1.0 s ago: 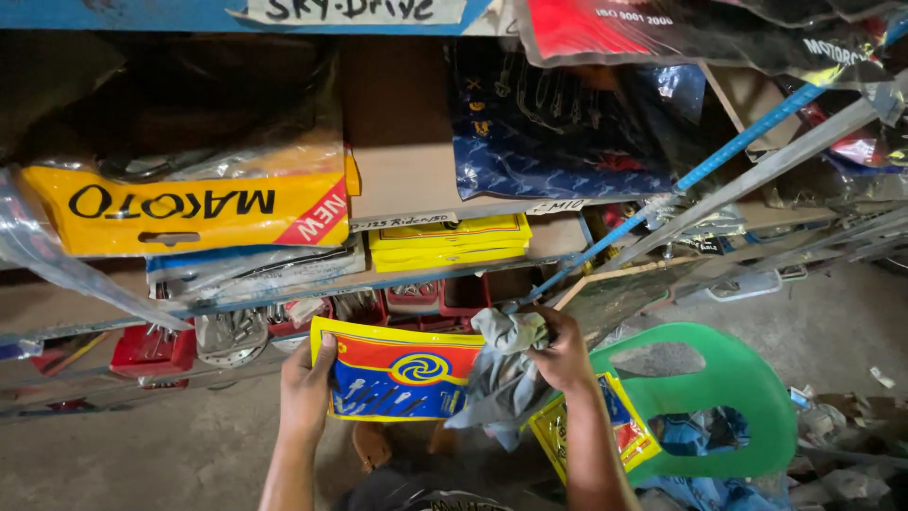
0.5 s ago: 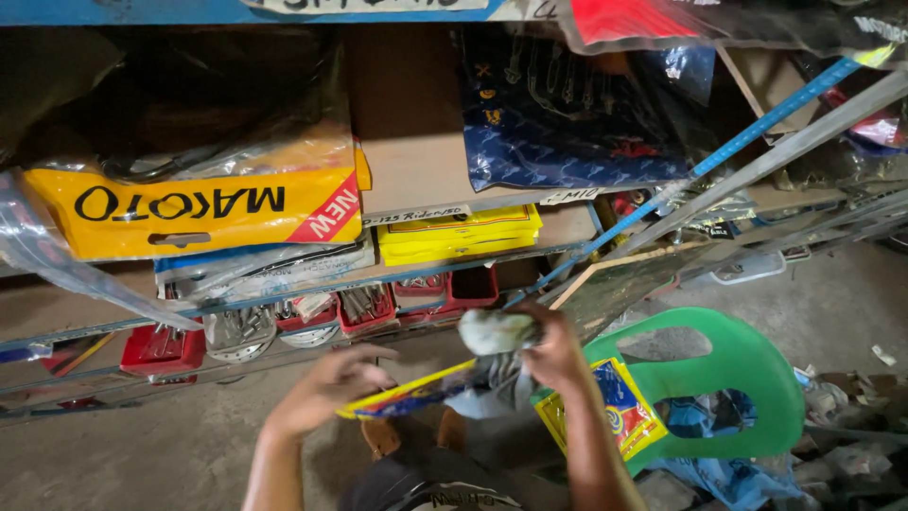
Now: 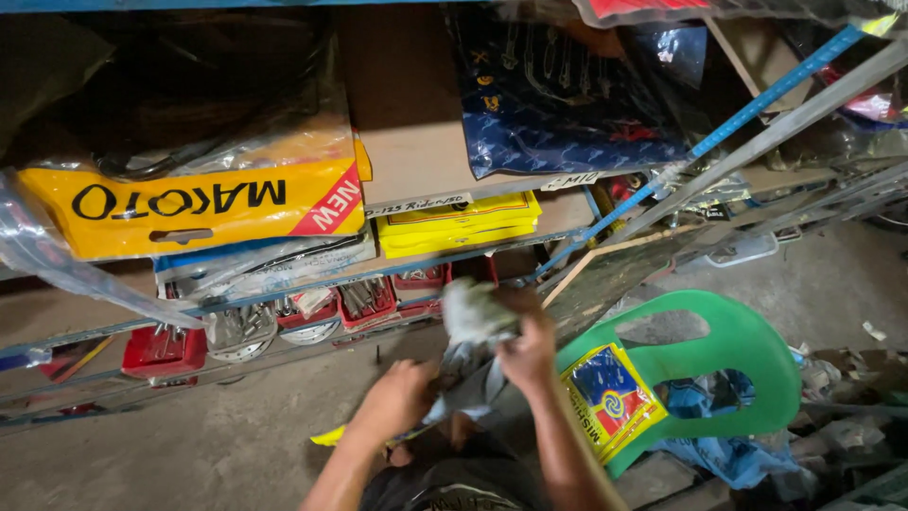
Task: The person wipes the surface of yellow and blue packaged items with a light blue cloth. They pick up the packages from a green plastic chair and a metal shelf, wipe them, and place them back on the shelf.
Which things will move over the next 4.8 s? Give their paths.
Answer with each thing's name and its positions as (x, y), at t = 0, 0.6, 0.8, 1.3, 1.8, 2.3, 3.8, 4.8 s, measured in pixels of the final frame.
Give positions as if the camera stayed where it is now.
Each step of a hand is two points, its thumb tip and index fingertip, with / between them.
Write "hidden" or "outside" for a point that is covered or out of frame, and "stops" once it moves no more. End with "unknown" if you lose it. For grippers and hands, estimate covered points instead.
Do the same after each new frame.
yellow, red and blue Mishiba parts packet: (404, 414) (454, 388) (456, 379) (454, 361) (431, 387) (440, 377) (475, 370) (460, 348)
light blue cloth: (472, 338) (469, 334) (506, 343) (499, 335) (477, 340) (499, 340) (541, 282) (536, 277)
left hand: (426, 398)/(434, 378) (452, 366)/(460, 354) (455, 368)/(467, 344) (450, 367)/(442, 351) (449, 355)/(433, 353) (471, 357)/(454, 352) (469, 332)/(462, 356) (431, 328)/(425, 349)
right hand: (487, 324)/(494, 300) (458, 339)/(457, 298) (506, 300)/(529, 274) (514, 299)/(539, 272) (474, 351)/(459, 306) (506, 322)/(506, 298) (510, 285)/(541, 252) (532, 274)/(537, 262)

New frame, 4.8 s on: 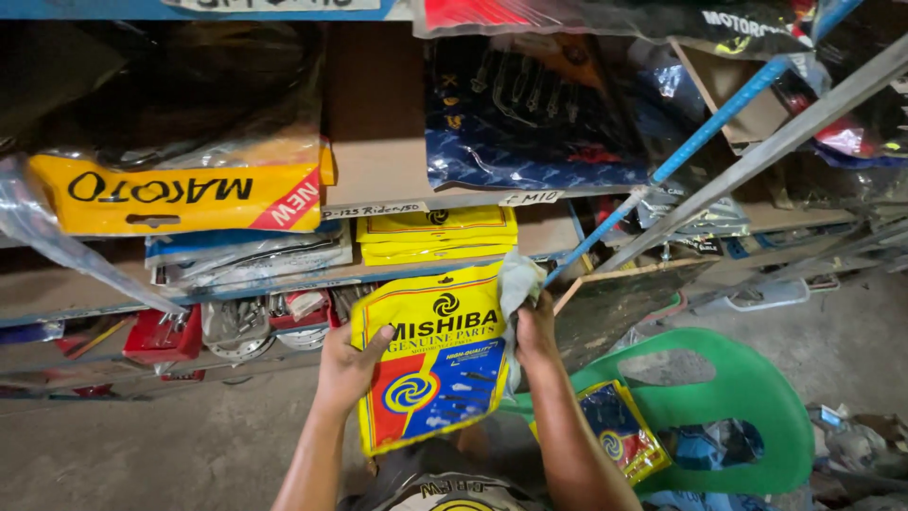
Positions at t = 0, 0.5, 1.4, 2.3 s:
yellow, red and blue Mishiba parts packet: (430, 358) (466, 370) (497, 375) (424, 367)
light blue cloth: (518, 295) (505, 305) (467, 307) (416, 322)
left hand: (396, 332)/(388, 352) (444, 371)/(452, 338) (450, 363)/(455, 356) (377, 371)/(393, 365)
right hand: (512, 292)/(521, 280) (492, 310)/(497, 291) (468, 342)/(494, 294) (386, 357)/(409, 320)

